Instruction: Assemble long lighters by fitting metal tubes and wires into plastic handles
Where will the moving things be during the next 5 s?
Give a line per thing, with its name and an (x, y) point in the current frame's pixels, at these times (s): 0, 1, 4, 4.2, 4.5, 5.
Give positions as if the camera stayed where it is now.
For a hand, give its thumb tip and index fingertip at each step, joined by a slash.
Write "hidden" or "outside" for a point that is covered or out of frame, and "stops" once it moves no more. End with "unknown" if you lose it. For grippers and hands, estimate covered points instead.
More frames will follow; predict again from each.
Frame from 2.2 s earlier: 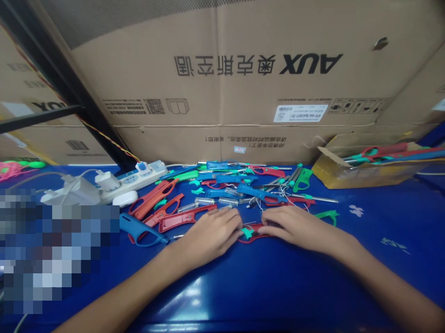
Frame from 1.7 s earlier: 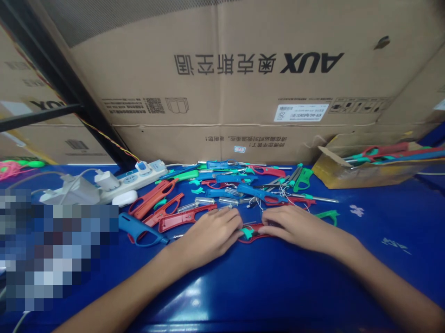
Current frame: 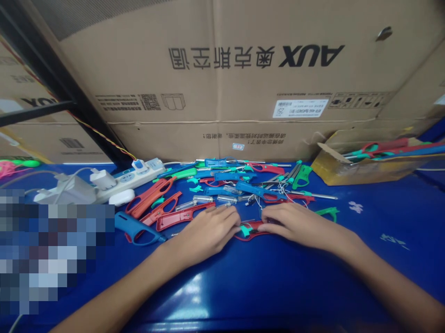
green plastic trigger: (245, 231) (246, 224) (230, 215) (230, 217) (245, 228) (243, 230)
left hand: (241, 228)/(237, 229) (243, 222)/(242, 219) (224, 209)/(225, 213) (225, 208)/(225, 214) (239, 223)/(238, 227) (238, 225)/(237, 228)

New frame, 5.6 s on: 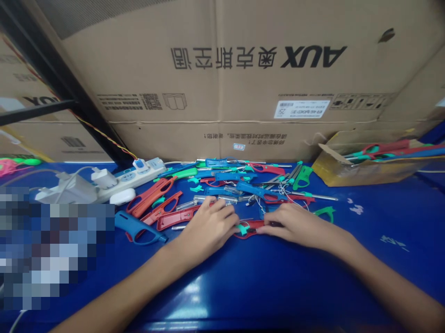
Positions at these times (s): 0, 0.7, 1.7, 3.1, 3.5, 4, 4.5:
left hand: (240, 226)/(235, 226) (244, 221)/(234, 222) (243, 222)/(236, 224) (242, 226)/(237, 224) (240, 225)/(237, 224) (235, 215)/(233, 210) (213, 203)/(206, 198)
right hand: (258, 231)/(271, 235) (257, 231)/(270, 235) (257, 233)/(268, 235) (274, 207)/(280, 212) (304, 185)/(303, 189) (318, 186)/(320, 190) (344, 200)/(350, 201)

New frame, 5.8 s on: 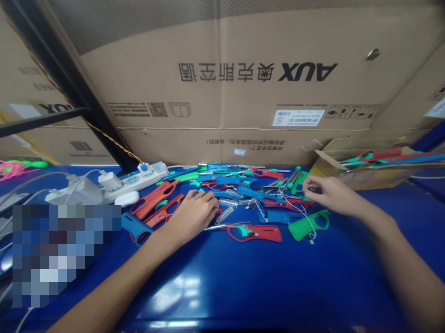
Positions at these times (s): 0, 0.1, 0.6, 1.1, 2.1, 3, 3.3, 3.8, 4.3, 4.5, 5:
clear lighter fuel tank: hidden hidden hidden hidden (230, 212) (212, 187) (201, 185) (210, 209) (207, 217) (209, 218) (210, 215)
red handle cover half: hidden hidden (201, 218) (204, 217) (183, 221) stops
left hand: (217, 207)/(215, 210) (218, 207)/(215, 211) (205, 203)/(205, 204) (194, 207)/(205, 204) (239, 220)/(236, 213) (217, 193)/(218, 185) (201, 188)/(203, 183) (217, 214)/(219, 212) (213, 221)/(218, 224) (216, 223)/(220, 226) (219, 217)/(218, 223)
right hand: (304, 193)/(307, 194) (296, 196)/(299, 197) (285, 198)/(283, 199) (277, 202)/(275, 202) (269, 214)/(264, 212) (262, 211)/(260, 215) (267, 207)/(261, 207) (267, 208)/(261, 208) (266, 211)/(260, 210) (266, 211)/(260, 211) (264, 215)/(256, 214)

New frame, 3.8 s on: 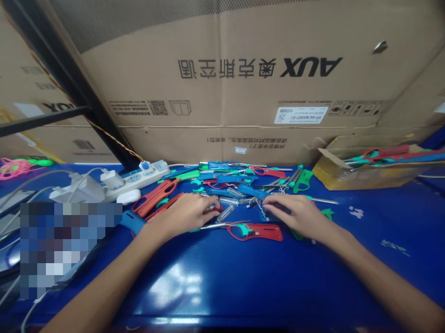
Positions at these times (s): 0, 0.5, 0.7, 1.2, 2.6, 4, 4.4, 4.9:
clear lighter fuel tank: (210, 207) (207, 216) (209, 217) (211, 214) (249, 217) (249, 223) stops
left hand: (218, 212)/(219, 211) (213, 220)/(218, 223) (216, 221)/(220, 224) (219, 215)/(219, 222) (242, 222)/(254, 205) (242, 224)/(249, 223) stops
right hand: (267, 207)/(262, 207) (266, 210)/(260, 209) (267, 210)/(260, 210) (264, 214)/(256, 213) (257, 221)/(251, 226) (255, 229)/(251, 231) stops

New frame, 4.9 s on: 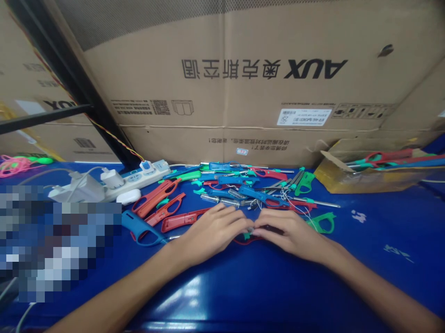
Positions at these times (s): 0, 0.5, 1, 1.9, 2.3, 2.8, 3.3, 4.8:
clear lighter fuel tank: (252, 228) (250, 231) (250, 234) stops
left hand: (242, 229)/(251, 229) (248, 234)/(250, 232) (249, 237)/(250, 234) (249, 238)/(250, 235) (249, 240)/(250, 238) (249, 241)/(249, 239) (249, 241)/(249, 239) (250, 245)/(251, 238)

